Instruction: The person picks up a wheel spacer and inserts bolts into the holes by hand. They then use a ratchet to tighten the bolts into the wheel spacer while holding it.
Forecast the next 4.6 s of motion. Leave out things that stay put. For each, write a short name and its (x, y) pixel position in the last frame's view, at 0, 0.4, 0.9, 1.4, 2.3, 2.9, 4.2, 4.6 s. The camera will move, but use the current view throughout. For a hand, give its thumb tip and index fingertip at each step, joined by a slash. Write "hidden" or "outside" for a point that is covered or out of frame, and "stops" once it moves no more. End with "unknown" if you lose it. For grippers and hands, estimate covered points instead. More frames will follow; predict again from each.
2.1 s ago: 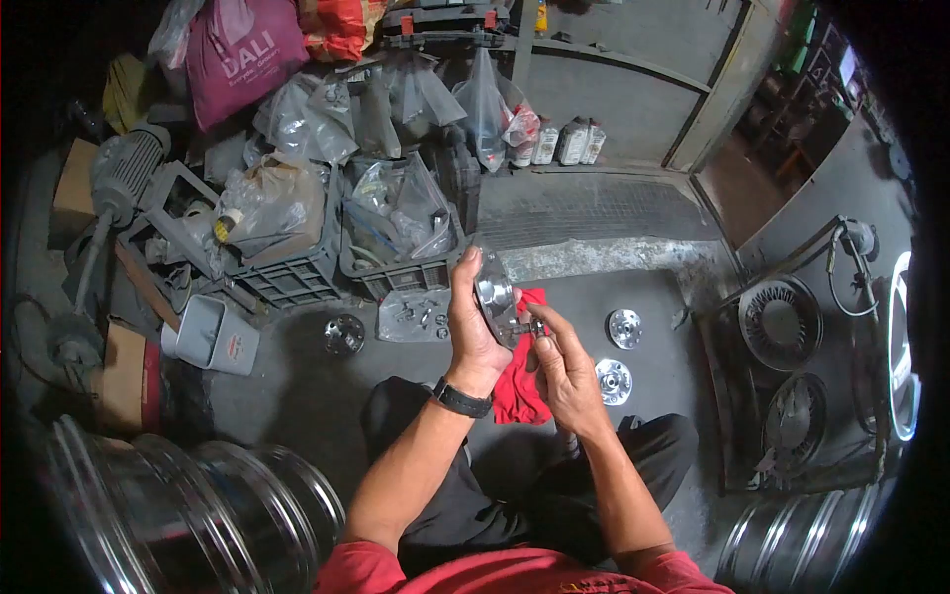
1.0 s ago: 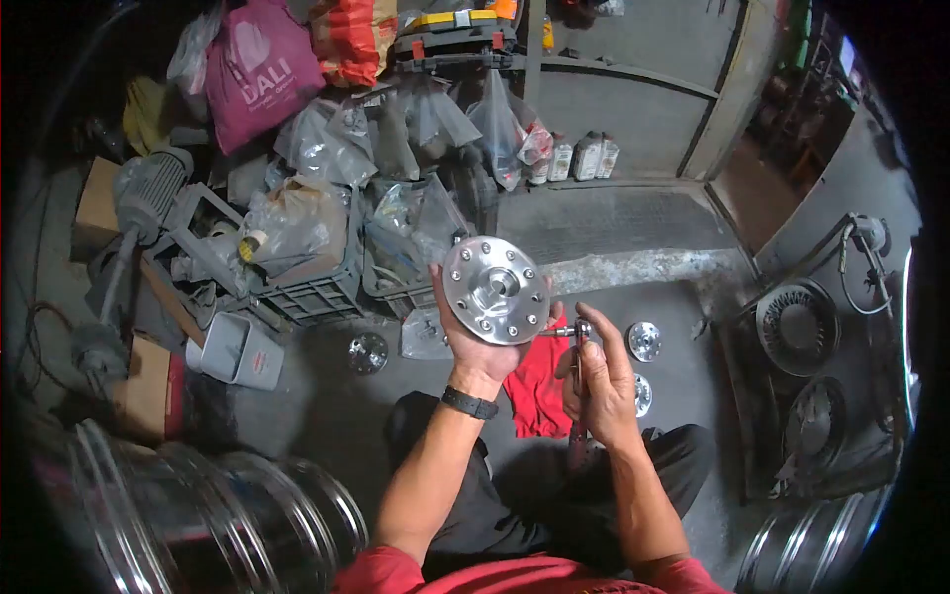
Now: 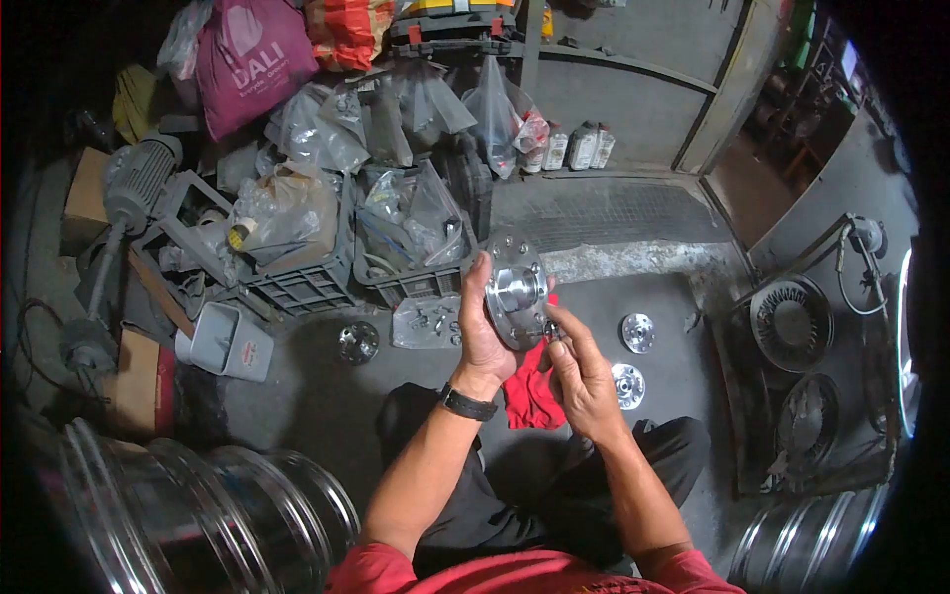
round silver wheel spacer with bolts: (515, 291) (532, 309) (507, 295) (497, 275) (519, 305) (518, 303) (498, 277) (513, 287)
ratchet wrench with red handle: (552, 334) (550, 349) (546, 335) (548, 336) (549, 343) (553, 341) (607, 322) (589, 321)
left hand: (472, 252)/(523, 253) (496, 250)/(545, 265) (471, 261)/(506, 260) (500, 276)/(484, 228) (492, 256)/(528, 269) (483, 262)/(516, 269) (442, 258)/(482, 233) (455, 245)/(521, 243)
right hand: (552, 345)/(549, 307) (551, 357)/(539, 319) (547, 345)/(542, 312) (556, 339)/(544, 311) (549, 348)/(545, 311) (552, 346)/(549, 314) (624, 323)/(612, 291) (595, 327)/(588, 291)

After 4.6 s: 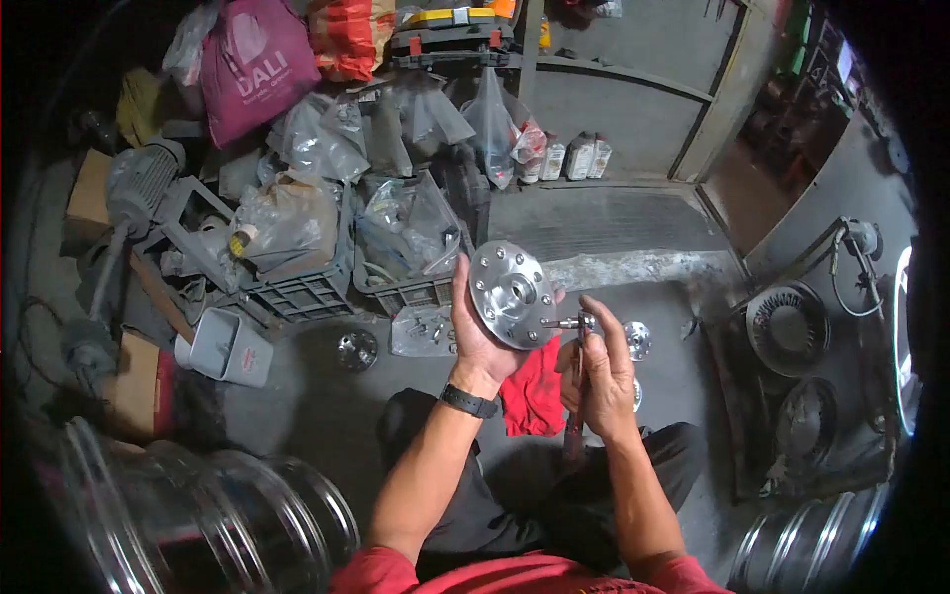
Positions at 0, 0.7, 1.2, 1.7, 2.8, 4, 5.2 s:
round silver wheel spacer with bolts: (511, 294) (525, 305) (529, 314) (517, 309) (536, 328) (518, 285) (522, 320)
ratchet wrench with red handle: (585, 327) (558, 335) (552, 342) (554, 338) (561, 345) (562, 342) (553, 338)
left hand: (454, 253)/(518, 252) (487, 261)/(527, 248) (499, 260)/(541, 263) (497, 275)/(506, 252) (521, 276)/(547, 287) (533, 283)/(512, 244) (503, 277)/(511, 265)
right hand: (591, 332)/(584, 297) (558, 343)/(555, 305) (553, 348)/(549, 310) (556, 344)/(549, 313) (560, 350)/(559, 314) (569, 344)/(555, 320) (555, 343)/(549, 314)

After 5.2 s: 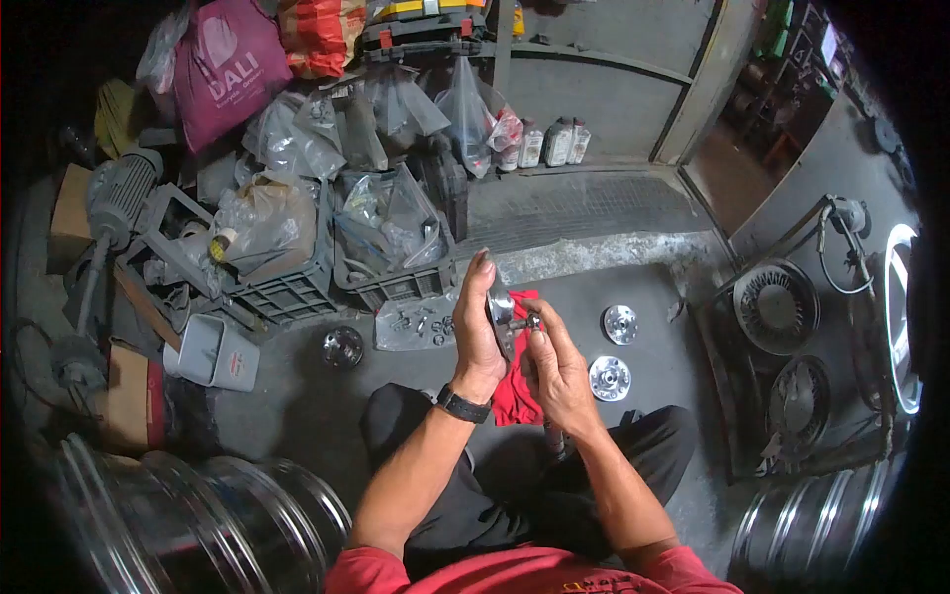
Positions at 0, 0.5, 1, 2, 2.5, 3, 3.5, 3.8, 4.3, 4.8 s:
round silver wheel spacer with bolts: (500, 309) (508, 312) (499, 301) (475, 278) (495, 286) (499, 290) (503, 299) (490, 297) (490, 274) (510, 312)
ratchet wrench with red handle: (531, 325) (533, 325) (566, 320) (570, 320) (544, 324) (537, 329) (535, 333) (533, 331) (535, 333) (533, 342)
left hand: (478, 266)/(488, 253) (488, 257)/(504, 263) (454, 255)/(504, 262) (405, 260)/(476, 232) (433, 257)/(500, 245) (446, 257)/(506, 252) (468, 254)/(509, 260) (465, 264)/(471, 242) (506, 279)/(481, 230) (490, 259)/(519, 276)
right hand: (534, 330)/(527, 302) (535, 333)/(532, 300) (574, 321)/(564, 293) (579, 324)/(569, 291) (544, 332)/(538, 299) (535, 339)/(532, 305) (533, 344)/(530, 307) (534, 336)/(527, 308) (543, 335)/(526, 313) (534, 346)/(531, 307)

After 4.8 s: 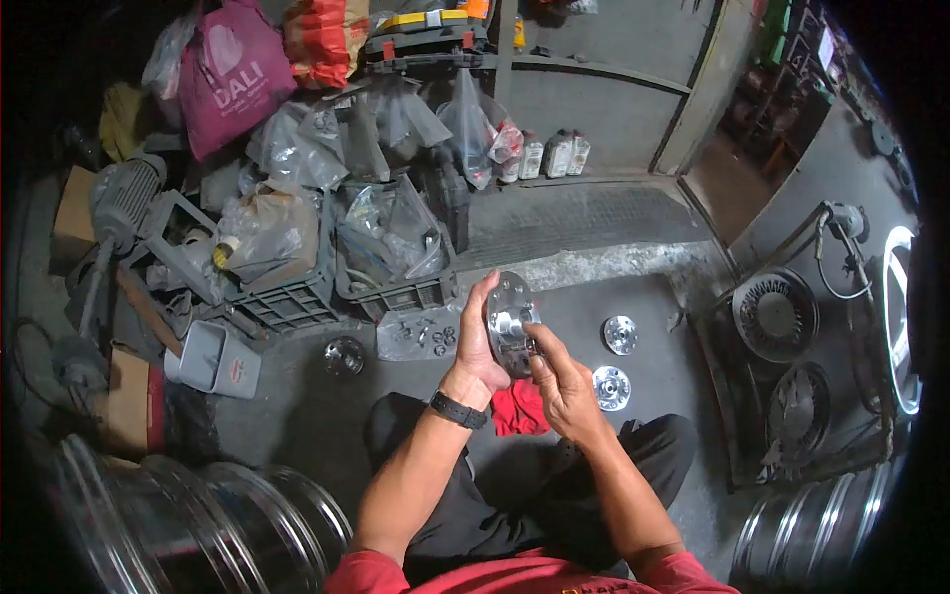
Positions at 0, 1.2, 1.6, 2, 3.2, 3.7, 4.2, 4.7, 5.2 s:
round silver wheel spacer with bolts: (511, 322) (497, 308) (502, 311) (507, 321) (488, 296) (496, 303) (502, 308) (494, 306) (480, 290)
ratchet wrench with red handle: (533, 352) (533, 343) (534, 341) (543, 341) (538, 333) (534, 335) (532, 343) stops
left hand: (492, 270)/(520, 287) (475, 270)/(485, 271) (481, 268)/(495, 271) (487, 260)/(508, 285) (439, 263)/(493, 258) (448, 265)/(498, 260) (461, 261)/(510, 268) (460, 268)/(495, 274) (471, 280)/(461, 242)
right hand: (534, 356)/(532, 318) (534, 346)/(525, 322) (538, 344)/(530, 318) (542, 345)/(538, 316) (543, 336)/(535, 306) (539, 340)/(529, 310) (531, 348)/(527, 310) (531, 351)/(529, 315) (532, 342)/(522, 315)

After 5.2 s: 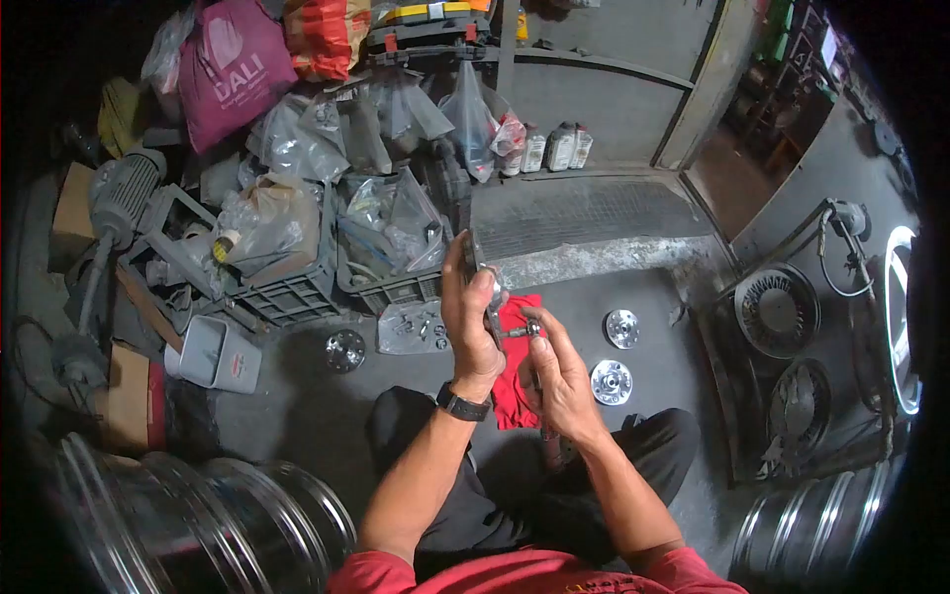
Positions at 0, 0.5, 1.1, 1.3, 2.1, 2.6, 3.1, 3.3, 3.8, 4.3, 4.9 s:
round silver wheel spacer with bolts: (484, 282) (486, 270) (506, 306) (498, 301) (503, 299) (513, 309) (480, 282) (454, 277) (467, 276) (495, 286) (502, 296)
ratchet wrench with red handle: (531, 333) (534, 334) (536, 338) (532, 335) (537, 335) (541, 336) (584, 324) (587, 324) (570, 322) (546, 327) (537, 334)
left hand: (476, 271)/(464, 233) (499, 282)/(473, 228) (479, 256)/(507, 269) (473, 259)/(498, 268) (479, 258)/(500, 262) (488, 256)/(510, 271) (425, 256)/(490, 232) (397, 265)/(448, 228) (404, 260)/(458, 228) (438, 251)/(499, 244) (459, 251)/(508, 254)
right hand: (537, 335)/(527, 307) (540, 335)/(524, 313) (533, 345)/(531, 314) (533, 343)/(530, 313) (540, 338)/(533, 311) (541, 344)/(538, 314) (604, 321)/(583, 297) (608, 318)/(586, 294) (585, 321)/(568, 294) (546, 331)/(537, 301) (537, 341)/(535, 304)

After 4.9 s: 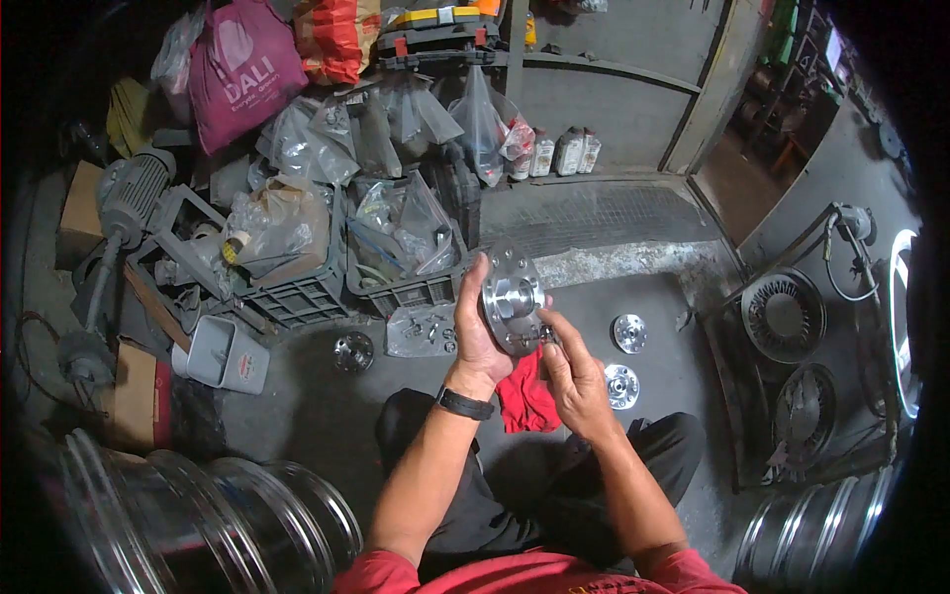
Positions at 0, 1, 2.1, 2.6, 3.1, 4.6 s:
round silver wheel spacer with bolts: (512, 300) (497, 274) (512, 309) (507, 306) (511, 305) (512, 295)
left hand: (470, 255)/(518, 258) (502, 288)/(485, 238) (480, 262)/(512, 274) (484, 265)/(501, 263) (489, 264)/(503, 250) (495, 270)/(501, 245)

